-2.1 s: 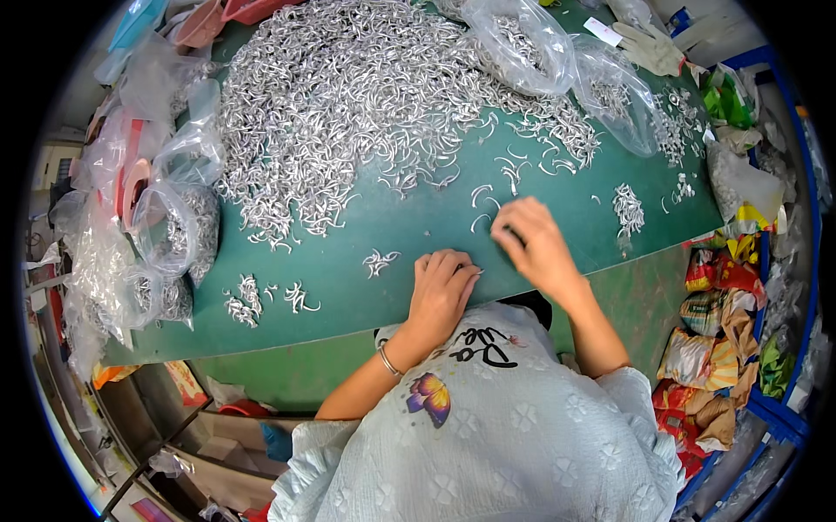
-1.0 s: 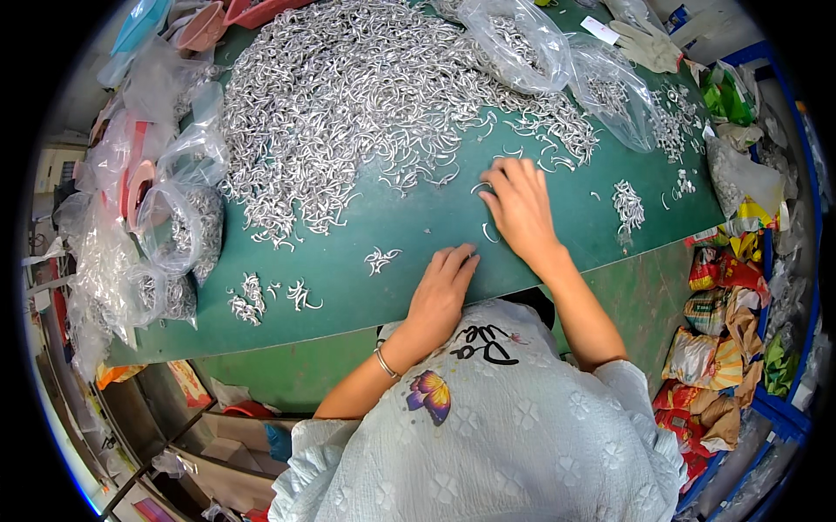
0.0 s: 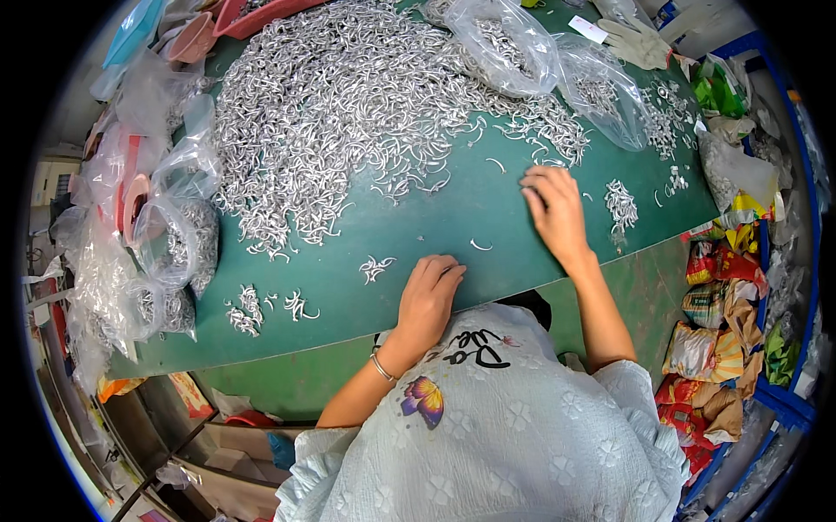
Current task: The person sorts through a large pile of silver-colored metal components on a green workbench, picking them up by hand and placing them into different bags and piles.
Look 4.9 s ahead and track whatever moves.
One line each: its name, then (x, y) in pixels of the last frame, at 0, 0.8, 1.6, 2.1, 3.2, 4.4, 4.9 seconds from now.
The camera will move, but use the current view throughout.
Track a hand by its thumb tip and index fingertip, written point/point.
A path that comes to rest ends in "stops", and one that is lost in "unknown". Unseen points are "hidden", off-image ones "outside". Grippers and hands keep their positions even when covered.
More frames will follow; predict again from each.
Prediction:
handful of curved silver metal pieces: hidden (473, 195) (462, 189) (458, 193) (498, 177) hidden (499, 173)
left hand: (456, 284)/(462, 268) (455, 289)/(466, 274) (464, 294)/(477, 275) (451, 255)/(462, 244) (471, 292)/(467, 260) (466, 280)/(465, 268) (466, 279)/(466, 267)
right hand: (523, 195)/(524, 182) (476, 222)/(467, 200) (460, 187)/(455, 174) (460, 207)/(451, 177) (481, 192)/(491, 147) (468, 207)/(465, 169) (489, 171)/(492, 165)

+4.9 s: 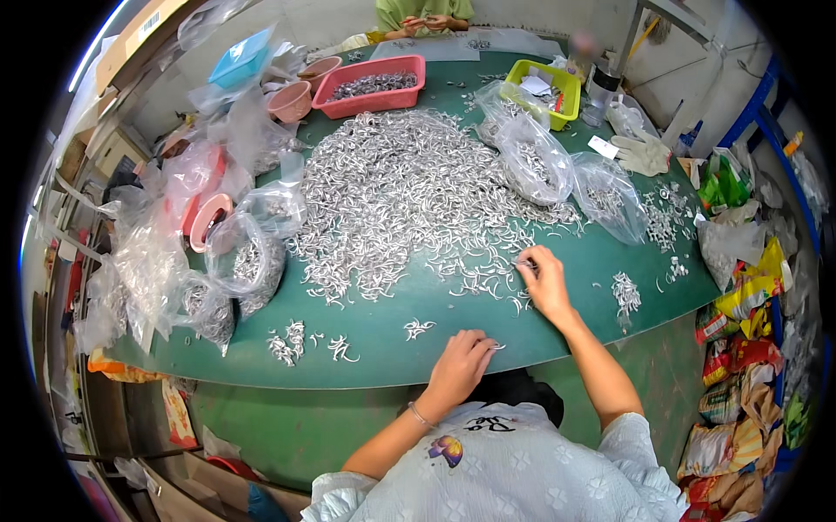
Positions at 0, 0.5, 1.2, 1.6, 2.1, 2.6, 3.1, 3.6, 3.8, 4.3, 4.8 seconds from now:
handful of curved silver metal pieces: (526, 268) (542, 259) (530, 273) (538, 282) (540, 282) (552, 281) (526, 282) (548, 295) (548, 295) (548, 282) (568, 255)
left hand: (491, 354)/(492, 343) (493, 353)/(494, 344) (501, 361)/(503, 351) (508, 363)/(511, 353) (498, 363)/(504, 350) (498, 369)/(503, 356) (489, 359)/(502, 344) stops
right hand: (518, 268)/(521, 262) (549, 243)/(539, 232) (531, 279)/(530, 274) (530, 297)/(534, 269) (534, 288)/(534, 277) (573, 247)/(560, 243) (515, 313)/(517, 287) (579, 234)/(566, 223) (579, 251)/(573, 236) (542, 282)/(544, 273) (576, 265)/(573, 254)

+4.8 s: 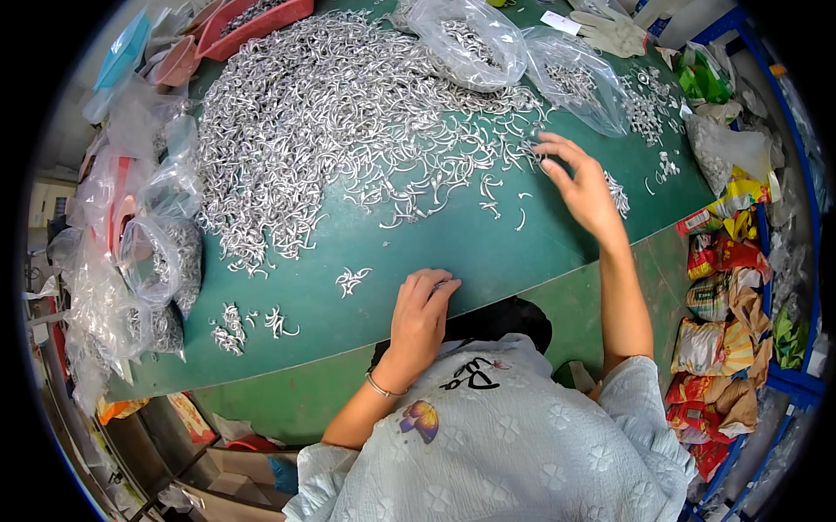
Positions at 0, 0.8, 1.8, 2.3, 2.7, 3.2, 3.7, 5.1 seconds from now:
small bunch of curved silver metal pieces: hidden hidden (456, 276) (455, 277) (454, 278) (453, 280) (452, 282) (486, 244)
left hand: (443, 300)/(455, 281) (446, 299)/(455, 279) (460, 290)/(461, 257) (455, 297)/(462, 279) (454, 294)/(461, 281) (449, 291)/(451, 271) (449, 296)/(449, 272) (478, 261)/(482, 250)
right hand: (542, 165)/(536, 151) (485, 222)/(494, 215) (474, 259)/(477, 248) (481, 223)/(476, 202) (530, 160)/(529, 148) (518, 231)/(524, 227) (508, 245)/(514, 236) (529, 182)/(534, 167)

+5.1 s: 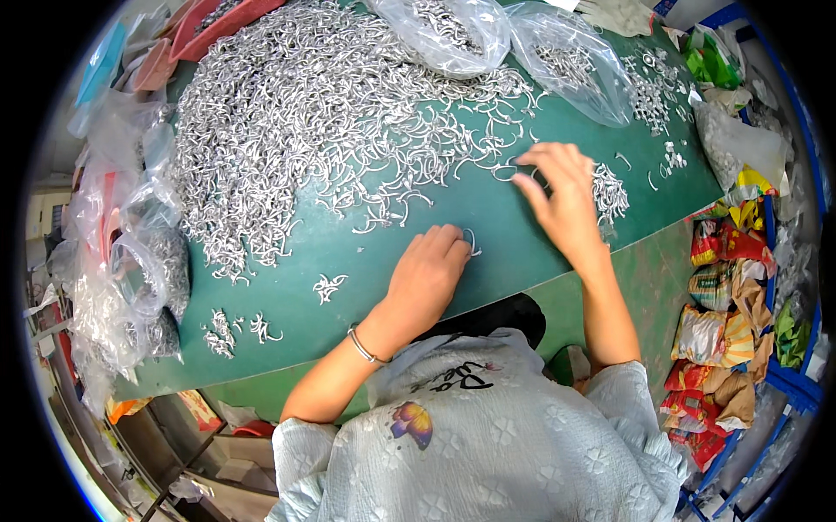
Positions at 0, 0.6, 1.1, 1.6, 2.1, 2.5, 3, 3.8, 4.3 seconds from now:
small bunch of curved silver metal pieces: (470, 244) (475, 245) (484, 233) (489, 239) (484, 230) (479, 223) (486, 224) (497, 226) (488, 227)
left hand: (462, 261)/(466, 251) (470, 260)/(475, 242) (482, 256)/(482, 229) (483, 251)/(487, 234) (473, 234)/(479, 217) (472, 236)/(475, 225) unknown
right hand: (518, 176)/(523, 159) (497, 215)/(497, 198) (510, 207)/(507, 196) (546, 214)/(553, 200) (540, 207)/(543, 187) (544, 201)/(553, 184) (561, 206)/(570, 192) (605, 153)/(610, 151) (536, 163)/(538, 163)

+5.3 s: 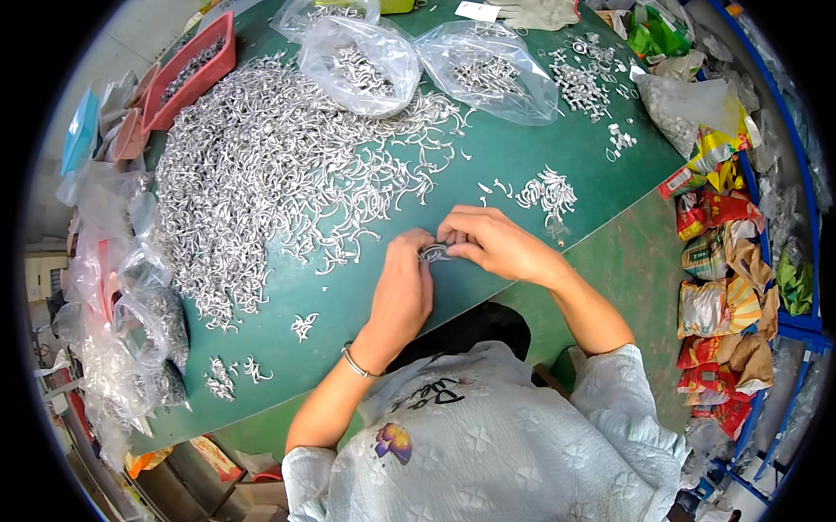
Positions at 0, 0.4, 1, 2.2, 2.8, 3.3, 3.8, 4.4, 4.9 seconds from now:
small bunch of curved silver metal pieces: (435, 251) (439, 252) (427, 263) (429, 268) stops
left hand: (430, 267)/(434, 238) (449, 283)/(454, 253) (435, 289)/(436, 263) (403, 239)/(413, 221) (410, 248)/(416, 233) (414, 258)/(420, 246) (407, 227)/(405, 214) (424, 277)/(430, 258) (422, 275)/(436, 254)
right hand: (455, 242)/(451, 230) (512, 199)/(514, 190) (448, 226)/(446, 213) (474, 221)/(469, 210) (459, 241)/(450, 227) (464, 246)/(461, 236) (475, 218)/(475, 210) (454, 219)/(455, 213) (446, 217)/(451, 209)

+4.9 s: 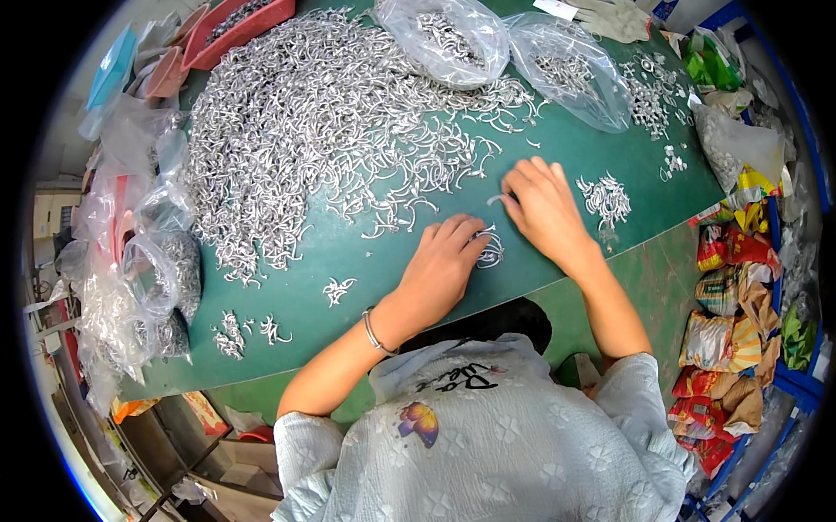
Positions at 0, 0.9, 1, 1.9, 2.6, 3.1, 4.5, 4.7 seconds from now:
small bunch of curved silver metal pieces: (489, 249) (488, 250) (487, 250) (489, 251) hidden hidden (433, 291) (433, 291)
left hand: (470, 256)/(489, 237) (486, 273)/(497, 239) (485, 273)/(494, 239) (484, 272)/(492, 240) (501, 258)/(514, 222) (506, 242)/(526, 216) (472, 271)/(518, 271) (475, 272)/(525, 276)
right hand: (503, 202)/(511, 195) (529, 240)/(534, 231) (539, 241)/(545, 233) (512, 209)/(516, 203) (547, 193)/(549, 181) (546, 171)/(550, 166) (489, 304)/(466, 263) (494, 337)/(476, 309)

